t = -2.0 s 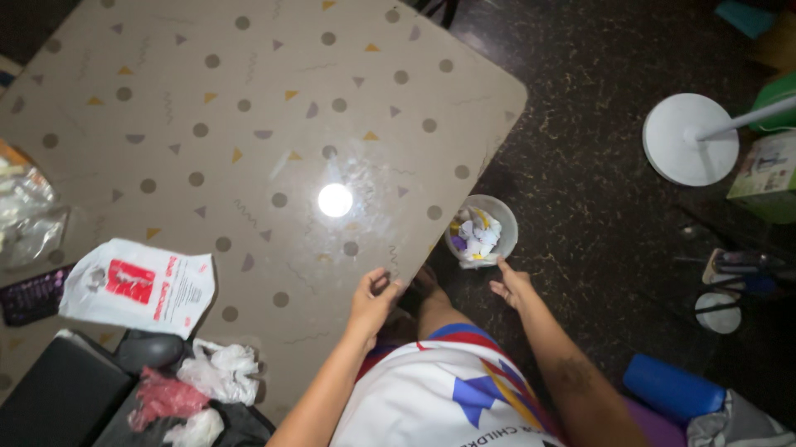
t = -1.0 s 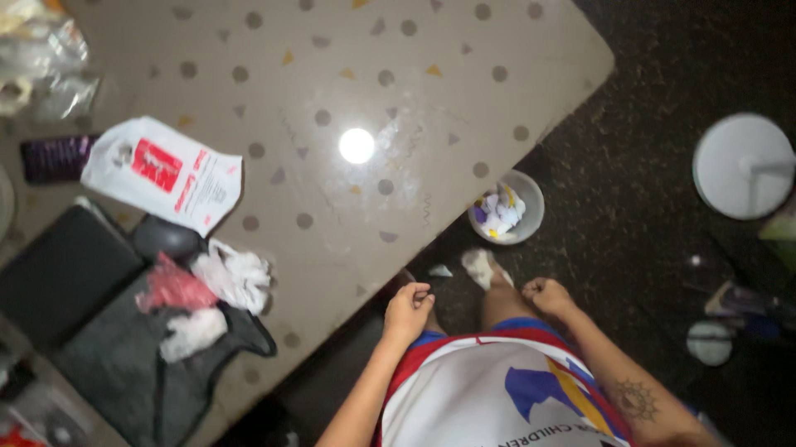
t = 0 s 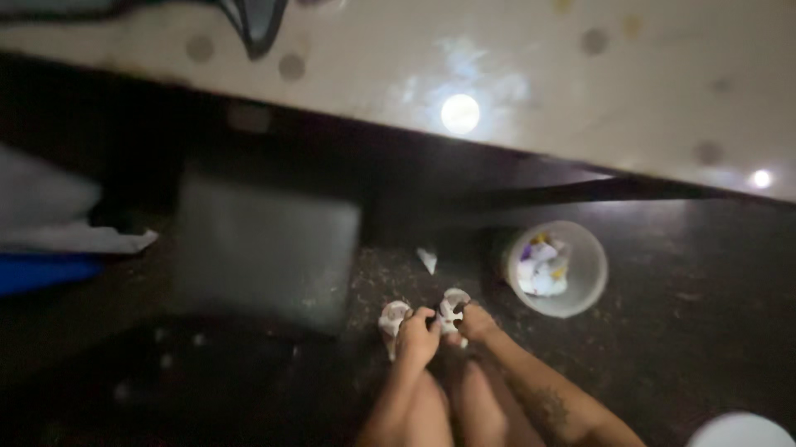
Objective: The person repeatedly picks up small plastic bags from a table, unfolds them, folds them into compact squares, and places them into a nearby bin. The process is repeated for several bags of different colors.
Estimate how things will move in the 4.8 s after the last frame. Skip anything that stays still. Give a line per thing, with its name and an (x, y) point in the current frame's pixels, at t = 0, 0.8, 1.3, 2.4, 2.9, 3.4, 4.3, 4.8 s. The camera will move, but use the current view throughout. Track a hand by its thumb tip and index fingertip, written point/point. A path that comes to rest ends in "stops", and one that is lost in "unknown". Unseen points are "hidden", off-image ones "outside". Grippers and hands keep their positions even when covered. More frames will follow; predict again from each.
small folded white plastic bag: (428, 260) (436, 258) (565, 298) hidden hidden hidden hidden hidden
left hand: (439, 319)/(432, 310) (452, 301)/(448, 293) (497, 357)/(499, 335) outside outside outside outside outside
right hand: (454, 323)/(454, 310) (440, 259)/(442, 255) (575, 285)/(577, 289) (364, 52)/(374, 54) outside outside outside outside

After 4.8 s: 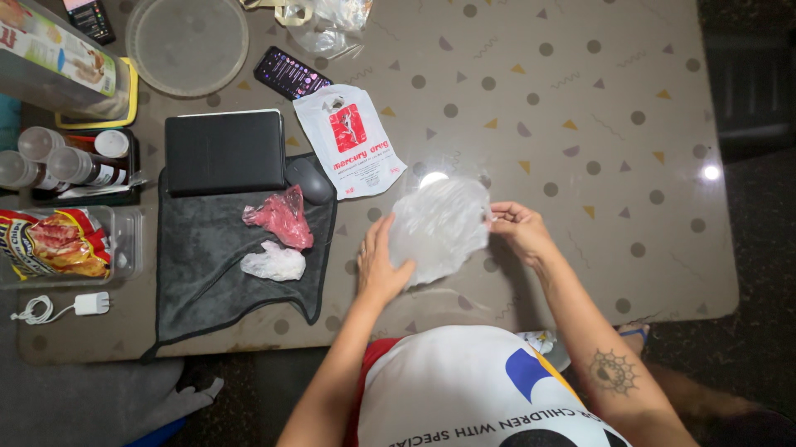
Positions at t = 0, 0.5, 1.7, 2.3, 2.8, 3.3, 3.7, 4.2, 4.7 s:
larger white plastic bag with handles: (438, 228) (438, 232) (434, 226) (445, 217) (447, 218) (436, 222) (443, 247) (428, 273) (435, 255)
left hand: (406, 262)/(388, 216) (389, 260)/(392, 245) (394, 262)/(371, 236) (400, 253)/(390, 249) (385, 255)/(381, 244) (420, 287)/(422, 247) (440, 312)/(440, 271) (439, 317)/(440, 301) (415, 242)/(387, 228)
right hand: (492, 225)/(490, 209) (506, 225)/(515, 200) (483, 256)/(481, 256) (506, 250)/(505, 254) (532, 244)/(535, 239) (520, 250)/(530, 252) (523, 286)/(530, 263) (451, 254)/(453, 249) (468, 256)/(462, 248)

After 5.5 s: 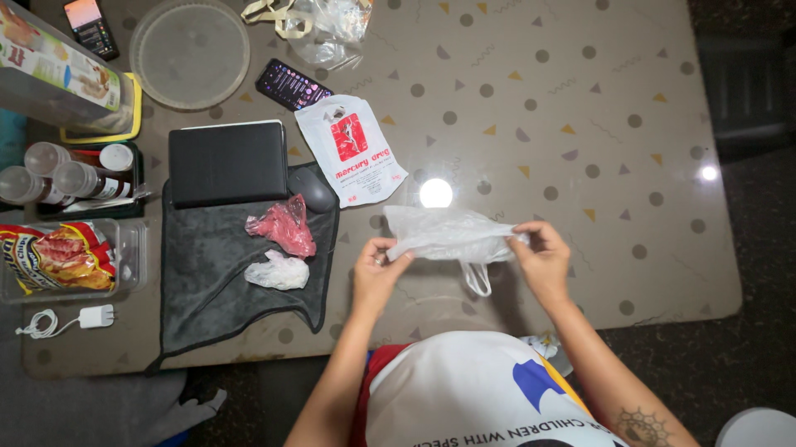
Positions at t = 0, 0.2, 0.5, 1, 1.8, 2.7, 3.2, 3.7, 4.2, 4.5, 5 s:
larger white plastic bag with handles: (450, 236) (442, 233) (430, 218) (441, 219) (436, 230) (442, 242) (434, 257) (437, 251) (434, 241) (437, 250) (417, 234)
left hand: (407, 254)/(397, 249) (398, 248)/(391, 246) (370, 250)/(360, 248) (387, 272)/(394, 257) (381, 289)/(394, 266) (396, 283)/(395, 276) (394, 280)/(389, 270) (395, 286)/(395, 276) (387, 246)/(383, 245) (413, 262)/(408, 232) (417, 246)/(414, 240)
right hand: (508, 239)/(513, 232) (505, 242)/(508, 233) (539, 227)/(542, 220) (528, 251)/(530, 240) (480, 275)/(459, 252) (475, 256)/(472, 254) (474, 260)/(481, 250) (473, 274)/(470, 260) (464, 226)/(473, 213) (458, 239)/(464, 229) (442, 237)/(442, 209)

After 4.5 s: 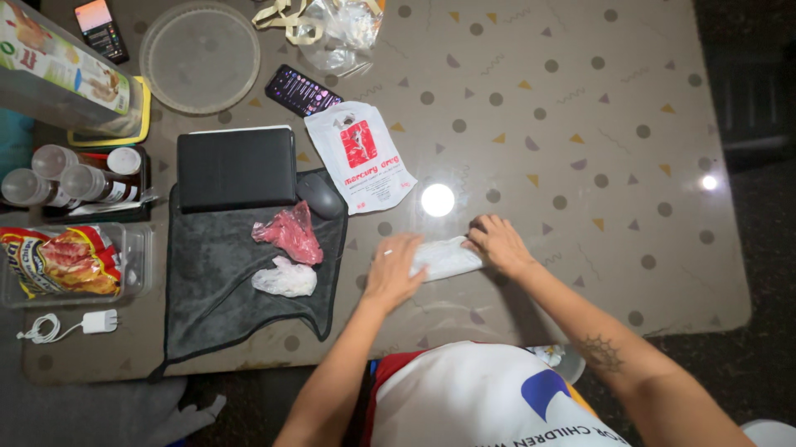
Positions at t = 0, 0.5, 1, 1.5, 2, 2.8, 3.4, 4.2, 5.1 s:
larger white plastic bag with handles: (444, 257) (423, 241) (397, 217) (401, 224) (410, 210) (440, 214) (437, 224) (445, 248) (445, 239)
left hand: (420, 268)/(415, 239) (424, 252)/(420, 246) (417, 236)/(425, 220) (418, 237)/(428, 223) (427, 242)/(433, 222) (436, 240)/(452, 235) (442, 262)/(452, 246) (437, 257)/(453, 251) (429, 239)/(458, 240)
right hand: (464, 246)/(471, 237) (450, 244)/(450, 216) (451, 280)/(434, 260) (453, 286)/(440, 267) (451, 256)/(457, 237) (460, 267)/(457, 259) (474, 290)/(462, 268) (448, 278)/(453, 257) (445, 269)/(455, 251)

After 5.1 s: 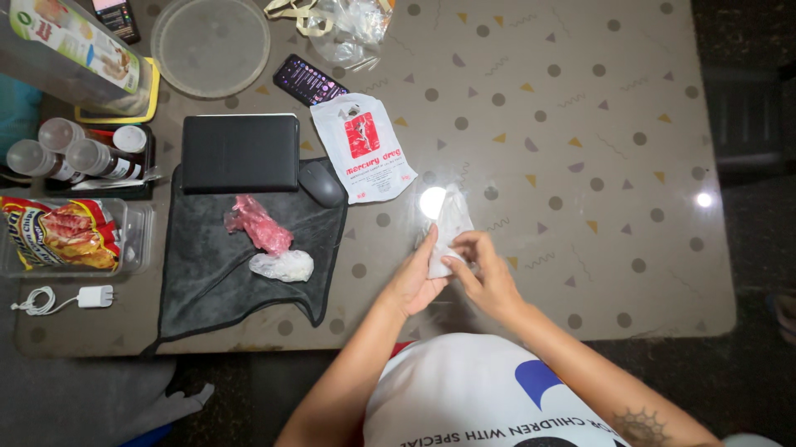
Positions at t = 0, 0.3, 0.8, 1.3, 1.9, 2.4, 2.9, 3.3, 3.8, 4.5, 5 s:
larger white plastic bag with handles: (450, 233) (445, 233) (457, 256) (442, 259) (427, 264) (428, 268) (423, 258) (431, 261) (437, 250) (465, 273) (500, 320)
left hand: (434, 232)/(462, 235) (442, 239)/(456, 239) (452, 255)/(450, 249) (431, 265)/(427, 246) (422, 268)/(424, 266) (424, 271)/(422, 267) (419, 257)/(429, 251) (426, 256)/(435, 246) (432, 256)/(436, 243) (463, 268)/(468, 277) (485, 309)/(492, 317)
right hand: (449, 262)/(460, 245) (448, 263)/(462, 241) (465, 248)/(465, 240) (446, 257)/(445, 256) (435, 258)/(434, 246) (440, 276)/(434, 266) (436, 266)/(432, 255) (441, 259)/(436, 250) (444, 243)/(460, 232) (476, 246)/(468, 268) (507, 326)/(499, 325)

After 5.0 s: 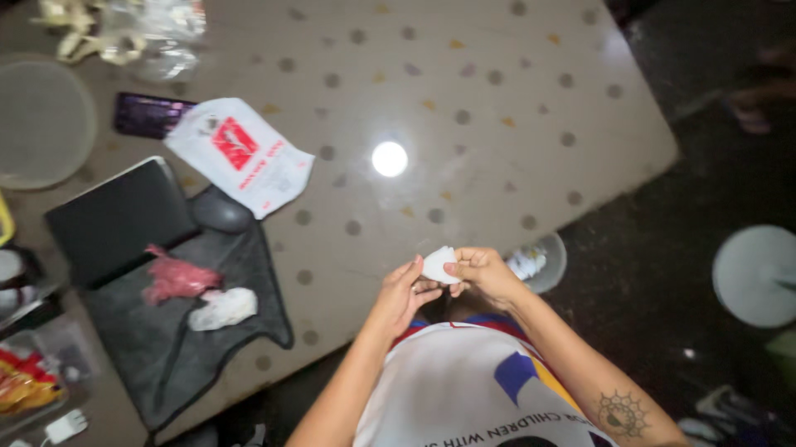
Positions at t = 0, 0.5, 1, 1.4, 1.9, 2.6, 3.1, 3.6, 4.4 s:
larger white plastic bag with handles: (439, 264) (537, 259) hidden hidden hidden hidden hidden hidden hidden
pink plastic bag: (178, 277) (178, 277) (178, 277) (178, 277) (150, 292) (319, 229) (330, 230) (328, 242) (331, 215)
left hand: (420, 261)/(432, 265) (489, 284)/(485, 276) (426, 302)/(418, 294) (266, 326)/(245, 333) (175, 312)/(176, 312) (306, 263)/(302, 261) (290, 271)/(293, 261) (267, 286)/(249, 281) (311, 273)/(304, 259)
right hand: (447, 267)/(442, 268) (540, 268)/(539, 281) (486, 301)/(485, 300) (302, 300)/(304, 292) (180, 296)/(162, 288) (333, 242)/(337, 233) (358, 214)/(360, 201) (375, 208)/(386, 211) (335, 257)/(327, 251)

